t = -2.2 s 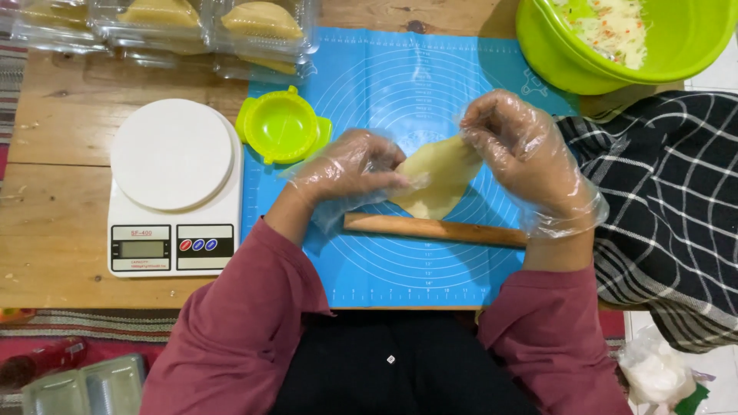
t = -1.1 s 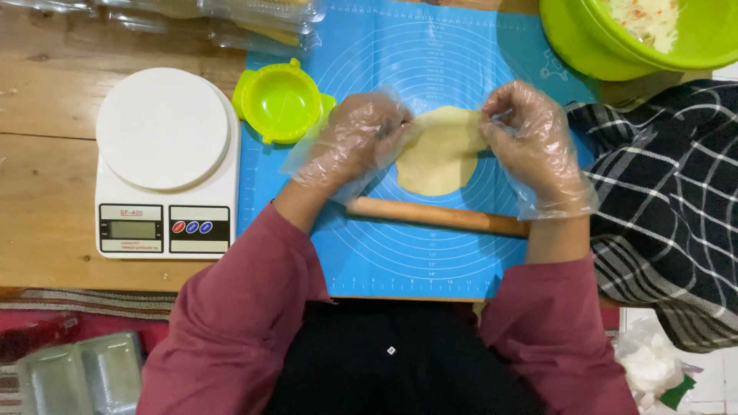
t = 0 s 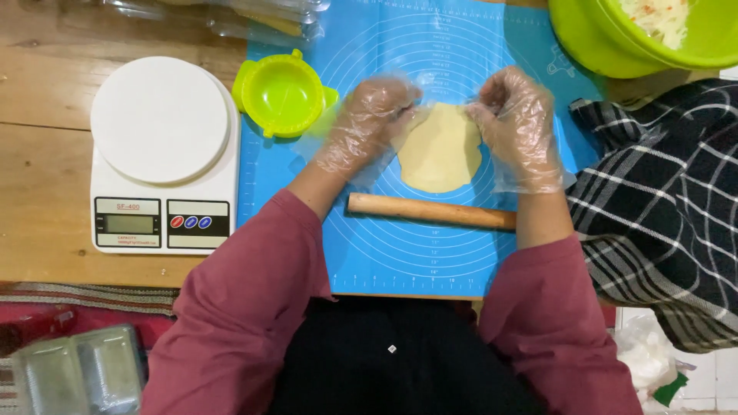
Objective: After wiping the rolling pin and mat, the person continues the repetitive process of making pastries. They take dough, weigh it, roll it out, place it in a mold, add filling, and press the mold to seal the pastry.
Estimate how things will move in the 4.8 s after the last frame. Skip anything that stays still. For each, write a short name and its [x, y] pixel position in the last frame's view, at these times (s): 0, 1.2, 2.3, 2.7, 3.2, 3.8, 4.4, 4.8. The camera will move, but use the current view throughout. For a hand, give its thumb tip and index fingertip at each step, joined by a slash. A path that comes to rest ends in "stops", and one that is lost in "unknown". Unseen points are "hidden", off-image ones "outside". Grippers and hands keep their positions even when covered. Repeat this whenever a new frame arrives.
flat pale yellow dough sheet: [439, 148] [430, 130] stops
wooden rolling pin: [441, 212] [438, 146] [438, 107] [438, 86] [453, 126] [449, 130] [443, 109] [443, 106]
left hand: [423, 107]/[423, 92] [411, 147]/[390, 139] [392, 83]/[398, 93] [391, 74]/[397, 71] [390, 122]/[384, 115] [385, 131]/[378, 133] [404, 111]/[409, 107] [385, 113]/[391, 92]
right hand: [471, 105]/[486, 99] [462, 165]/[474, 145] [469, 117]/[472, 98] [468, 87]/[469, 75] [504, 108]/[500, 101] [515, 60]/[519, 87] [459, 103]/[466, 99] [492, 73]/[492, 77]

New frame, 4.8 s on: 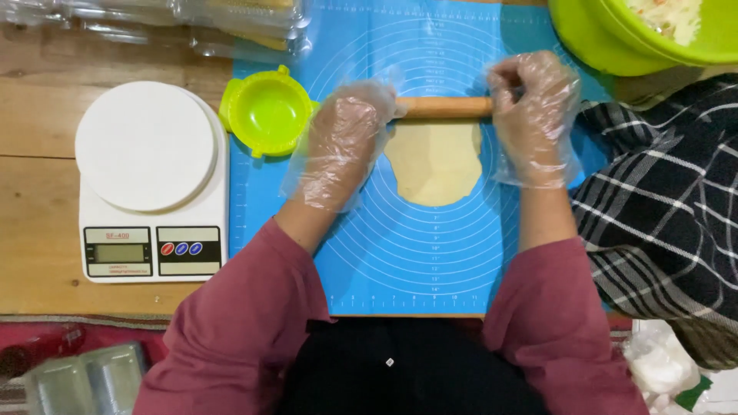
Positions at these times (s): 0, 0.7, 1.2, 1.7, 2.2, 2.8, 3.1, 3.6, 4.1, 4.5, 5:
wooden rolling pin: [444, 108] [453, 159] [438, 97] [428, 80] [431, 137] [431, 138] [429, 105] [427, 87] [438, 113] [445, 133] [449, 167]
left hand: [385, 118]/[390, 96] [402, 175]/[398, 185] [427, 96]/[384, 41] [411, 48]/outside [420, 179]/[388, 117] [421, 152]/[375, 99] [411, 85]/[370, 27] [406, 31]/outside [423, 100]/[399, 45] [432, 156]/[404, 106] [428, 224]/[408, 161]
right hand: [494, 72]/[495, 77] [496, 160]/[513, 156] [483, 32]/[481, 27] [468, 9]/outside [471, 118]/[475, 84] [466, 133]/[469, 92] [466, 67]/[468, 21] [473, 29]/outside [472, 78]/[474, 36] [481, 130]/[481, 91] [489, 196]/[482, 149]

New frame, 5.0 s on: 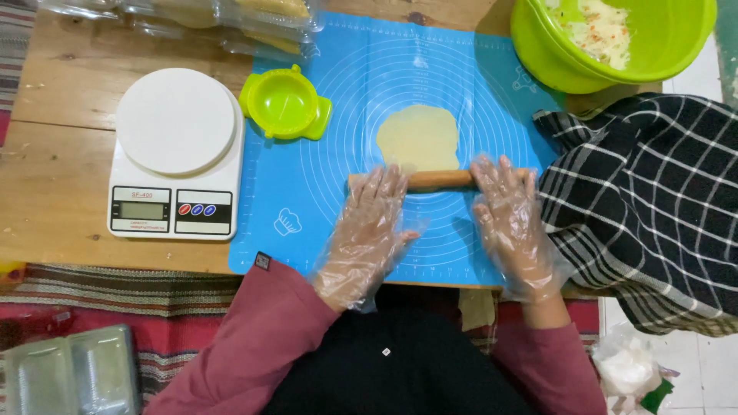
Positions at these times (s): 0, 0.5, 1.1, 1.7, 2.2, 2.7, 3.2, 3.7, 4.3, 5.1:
flat pale yellow dough sheet: [419, 142] [419, 142] [419, 142] [419, 148] [421, 153] [424, 152] [426, 162] [418, 147] [346, 150] [401, 140]
wooden rolling pin: [442, 180] [437, 198] stops
lime green pastry mold: [284, 104] [284, 104] [318, 111] [336, 114] stops
left hand: [421, 234]/[403, 174] [430, 239]/[403, 177] [344, 159]/[349, 135] [377, 118]/[375, 98] [349, 90]/[347, 75] [360, 94]/[364, 89] [418, 168]/[430, 122] [402, 155]/[408, 104] [358, 144]/[344, 153] [384, 139]/[379, 138]
right hand: [477, 209]/[471, 167] [451, 129]/[449, 108] [456, 116]/[455, 113] [447, 119]/[455, 117] [454, 111]/[454, 129] [455, 123]/[458, 130] [461, 158]/[460, 164] [477, 142]/[478, 139] [378, 123]/[371, 118] [443, 121]/[445, 121]

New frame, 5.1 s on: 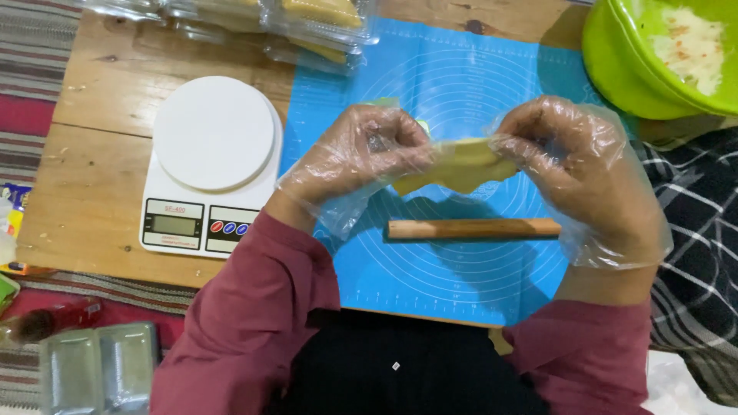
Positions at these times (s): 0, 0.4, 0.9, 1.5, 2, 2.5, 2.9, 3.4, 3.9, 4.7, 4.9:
flat pale yellow dough sheet: [458, 165] [492, 165] [501, 156] [500, 105] [474, 141] [470, 148] [470, 146] [467, 154] [473, 155] stops
wooden rolling pin: [482, 229] [482, 229] [482, 229] [482, 229] [482, 229] [482, 229] [482, 229] [475, 217] [465, 202] [476, 170] [475, 175]
lime green pastry mold: [381, 126] [381, 126] [381, 126] [381, 126] [381, 126] [329, 99] stops
left hand: [432, 156]/[426, 155] [453, 201]/[481, 143] [464, 158]/[462, 158] [456, 103]/[472, 97] [440, 162]/[445, 133] [365, 129]/[400, 113] [434, 156]/[434, 173] [428, 160]/[417, 171] [448, 147]/[453, 136] [447, 135]/[459, 88] [445, 141]/[454, 99]
right hand: [500, 140]/[502, 140] [529, 139]/[534, 138] [539, 139]/[544, 136] [547, 91]/[546, 90] [524, 163]/[530, 160] [507, 176]/[515, 175] [497, 195]/[506, 184] [492, 204]/[495, 197] [494, 222]/[488, 203] [527, 130]/[545, 84] [516, 137]/[545, 84]

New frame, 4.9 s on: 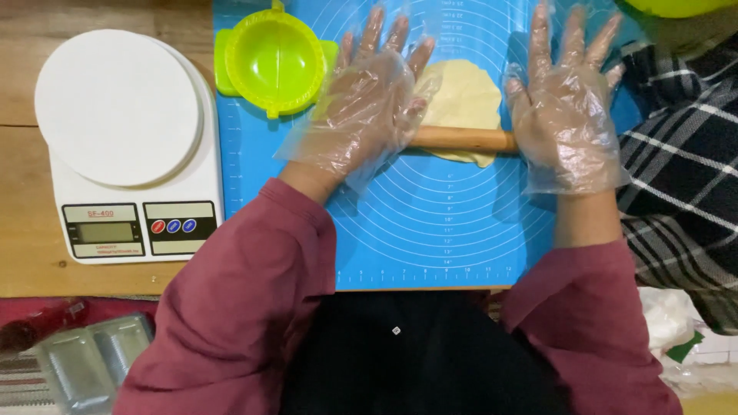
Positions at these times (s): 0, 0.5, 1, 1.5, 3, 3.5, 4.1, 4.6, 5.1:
wooden rolling pin: [461, 138] [473, 167] [472, 194] [466, 200] [474, 116] [488, 117] [487, 130] [494, 102] [476, 48]
left hand: [422, 93]/[428, 34] [415, 131]/[425, 71] [422, 168]/[429, 110] [423, 199]/[427, 137] [433, 88]/[442, 36] [427, 97]/[434, 52] [419, 128]/[423, 80] [447, 99]/[446, 21] [454, 11]/outside
right hand: [508, 76]/[545, 0] [505, 104]/[534, 30] [508, 129]/[531, 63] [503, 148]/[521, 93] [541, 115]/[588, 25] [539, 109]/[550, 33] [518, 131]/[529, 71] [508, 83]/[523, 10] [540, 12]/outside

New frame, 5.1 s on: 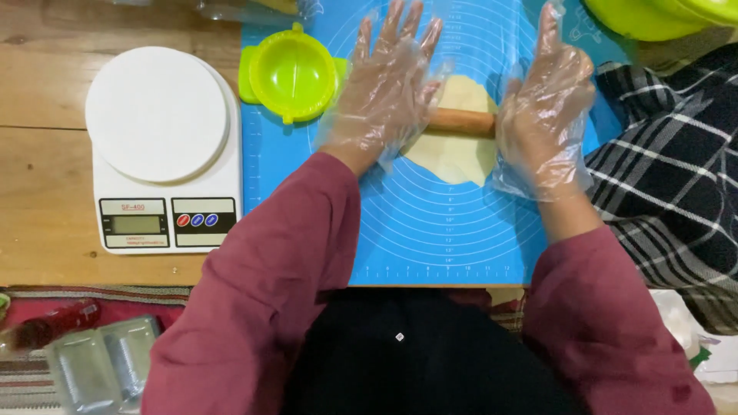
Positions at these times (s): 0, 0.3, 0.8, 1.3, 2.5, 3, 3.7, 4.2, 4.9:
flat pale yellow dough sheet: [452, 134] [452, 134] [452, 134] [452, 134] [452, 134] [452, 134] [452, 134] [438, 128] [425, 131]
wooden rolling pin: [454, 120] [451, 98] [443, 84] [448, 105] [441, 65] [453, 47] [491, 27] [501, 40] [501, 40]
left hand: [440, 75]/[440, 14] [442, 42]/outside [436, 8]/outside [436, 68]/outside outside outside [372, 76]/[367, 83] [375, 76]/[377, 73] [389, 79]/[391, 59]
right hand: [518, 75]/[561, 16] [522, 48]/outside outside [481, 65]/[513, 2] outside outside [504, 59]/[514, 15] [422, 66]/[414, 61] [415, 75]/[418, 65]

